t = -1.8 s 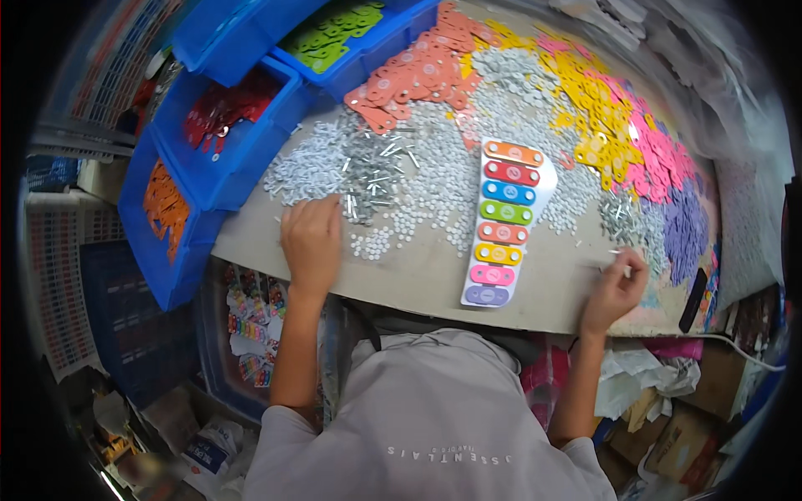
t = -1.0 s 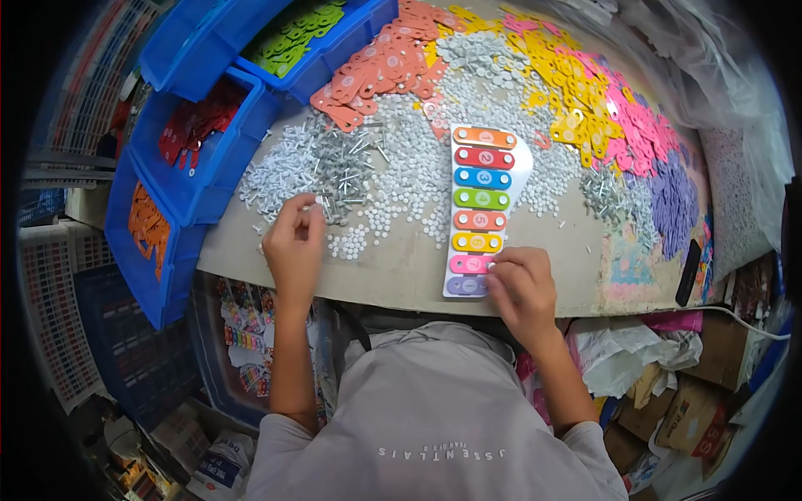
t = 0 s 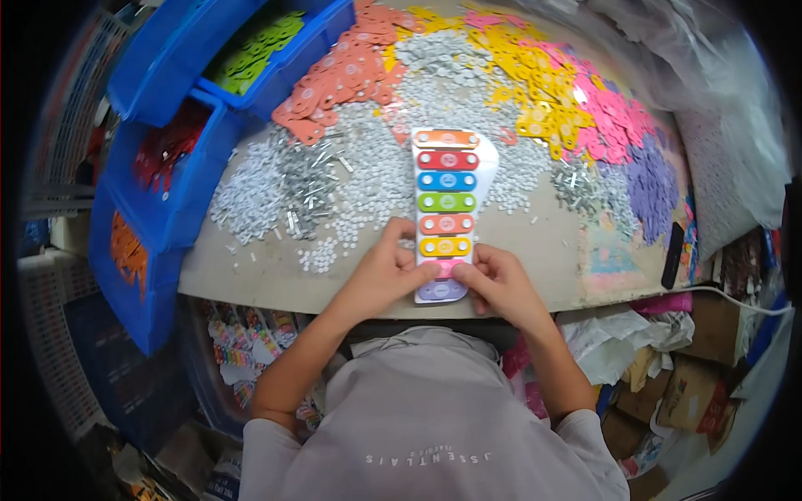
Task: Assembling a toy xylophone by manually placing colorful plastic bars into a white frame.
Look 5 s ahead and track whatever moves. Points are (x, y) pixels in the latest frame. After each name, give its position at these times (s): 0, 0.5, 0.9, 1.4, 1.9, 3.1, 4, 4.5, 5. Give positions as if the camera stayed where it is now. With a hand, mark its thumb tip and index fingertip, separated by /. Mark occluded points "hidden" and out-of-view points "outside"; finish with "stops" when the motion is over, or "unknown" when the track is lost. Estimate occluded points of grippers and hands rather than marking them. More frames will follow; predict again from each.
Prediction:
toy xylophone with colorful bars: (446, 214) (443, 213) (449, 213) (449, 213) (449, 213) (451, 210) (276, 307) (285, 359) (293, 348)
left hand: (437, 269)/(421, 232) (432, 267)/(421, 234) (398, 289)/(394, 269) (280, 234)/(277, 228) (288, 243)/(282, 239) (441, 288)/(422, 258) (345, 331)/(299, 291) (305, 375)/(287, 377) (308, 379)/(279, 367)
right hand: (453, 268)/(459, 278) (451, 265)/(448, 271) (612, 218)/(615, 212) (618, 220)/(621, 215) (482, 280)/(486, 282) (456, 289)/(456, 276) (379, 364)/(372, 356) (434, 246)/(438, 245) (428, 247)/(433, 247)

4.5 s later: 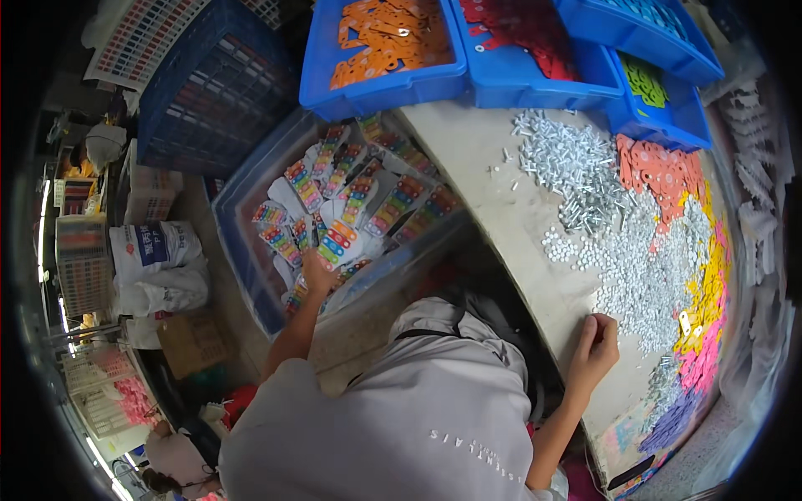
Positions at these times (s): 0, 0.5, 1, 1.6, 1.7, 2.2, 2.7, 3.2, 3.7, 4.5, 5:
white plastic xylophone frame: hidden hidden hidden (749, 215) (747, 215) (746, 261) (679, 301) (619, 329) (630, 317) (637, 321) (637, 321)
left hand: (334, 268)/(320, 254) (328, 272)/(319, 239) (451, 239)/(453, 235) (535, 293)/(544, 291) (535, 292)/(544, 290) (538, 287)/(546, 286) (572, 256)/(576, 233) (560, 319)/(582, 281) (594, 308)/(603, 287) (600, 213)/(608, 211) (633, 269)/(641, 260)
right hand: (589, 315)/(588, 316) (585, 311)/(585, 314) (574, 310)/(576, 314) (725, 218)/(742, 216) (728, 205)/(737, 208) (730, 279)/(724, 282) (678, 344)/(681, 333) (635, 309)/(633, 305) (662, 352)/(667, 352) (665, 347)/(668, 350) (646, 280)/(654, 278)

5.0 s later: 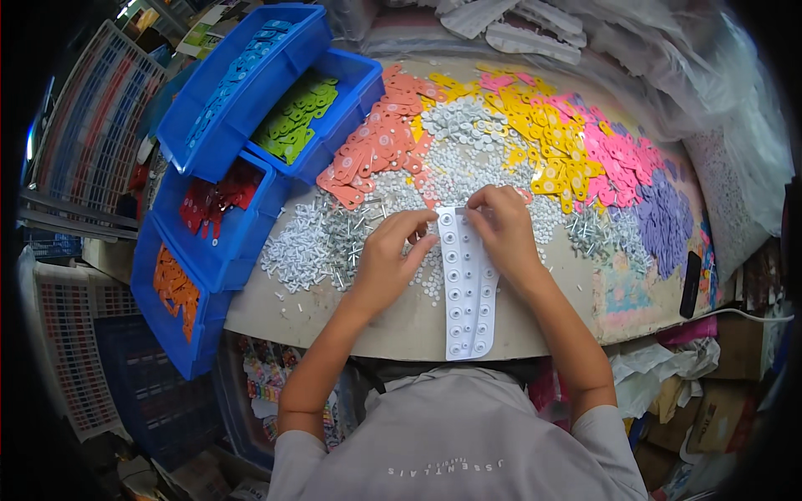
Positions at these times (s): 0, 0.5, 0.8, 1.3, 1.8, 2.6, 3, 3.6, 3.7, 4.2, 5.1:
left hand: (435, 240)/(432, 227) (457, 230)/(452, 220) (458, 232)/(455, 222) (464, 231)/(459, 227) (440, 223)/(434, 219) (384, 212)/(377, 214) (384, 210)/(377, 212) (466, 256)/(463, 248) (470, 263)/(465, 255) (471, 283)/(469, 274) (408, 233)/(405, 220)
right hand: (474, 215)/(477, 207) (478, 220)/(475, 213) (483, 228)/(475, 218) (575, 227)/(576, 218) (575, 223)/(576, 214) (482, 256)/(482, 248) (477, 261)/(475, 252) (577, 234)/(577, 225) (577, 232)/(578, 226) (580, 231)/(580, 225) (488, 293)/(475, 279)

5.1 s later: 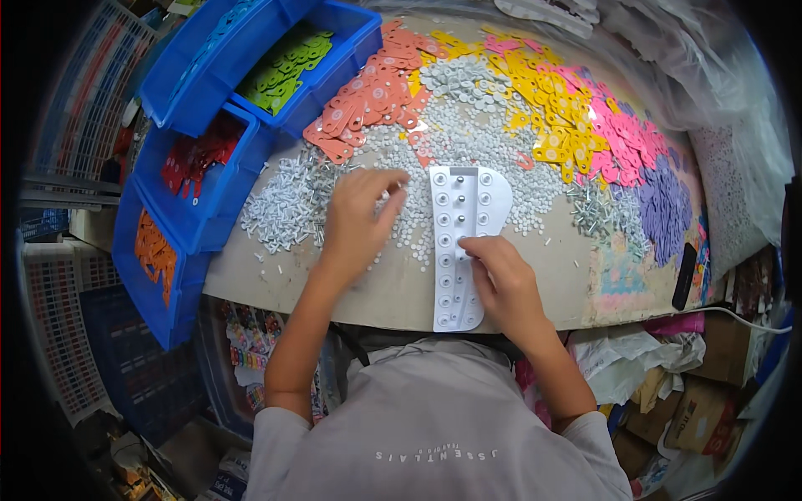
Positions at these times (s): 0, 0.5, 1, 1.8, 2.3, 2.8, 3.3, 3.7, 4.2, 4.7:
left hand: (399, 192)/(396, 178) (453, 274)/(447, 265) (466, 277)/(459, 274) (349, 235)/(347, 227) (360, 238)/(360, 230) (451, 305)/(445, 296) (456, 325)/(454, 316) (442, 296)/(440, 266) (454, 206)/(441, 182) (478, 107)/(476, 106)
right hand: (482, 262)/(469, 245) (507, 252)/(500, 237) (591, 226)/(603, 207) (609, 220)/(612, 214) (475, 299)/(475, 292) (471, 311)/(467, 302) (481, 296)/(475, 288) (474, 300)/(469, 289) (523, 140)/(524, 132) (502, 116)/(509, 112)

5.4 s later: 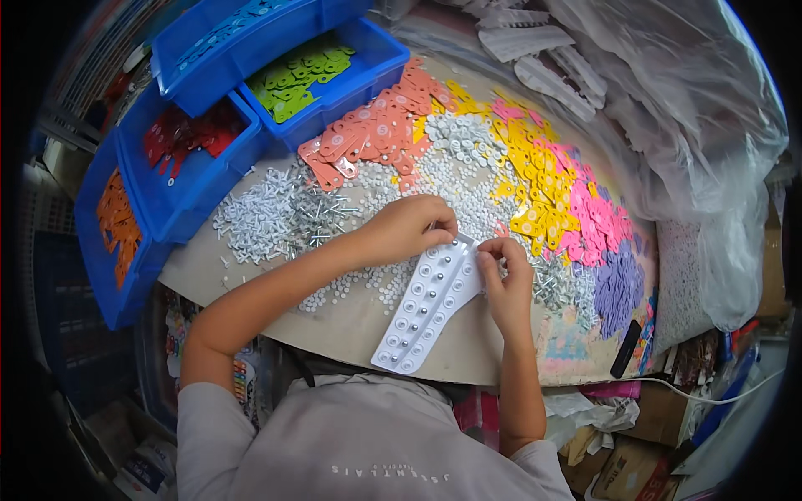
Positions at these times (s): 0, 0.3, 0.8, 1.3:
left hand: (446, 239)/(447, 232) (438, 233)/(435, 227) (431, 233)/(427, 228) (450, 155)/(453, 154)
right hand: (484, 256)/(485, 250) (478, 253)/(481, 249) (472, 247)/(475, 244) (501, 230)/(503, 224)

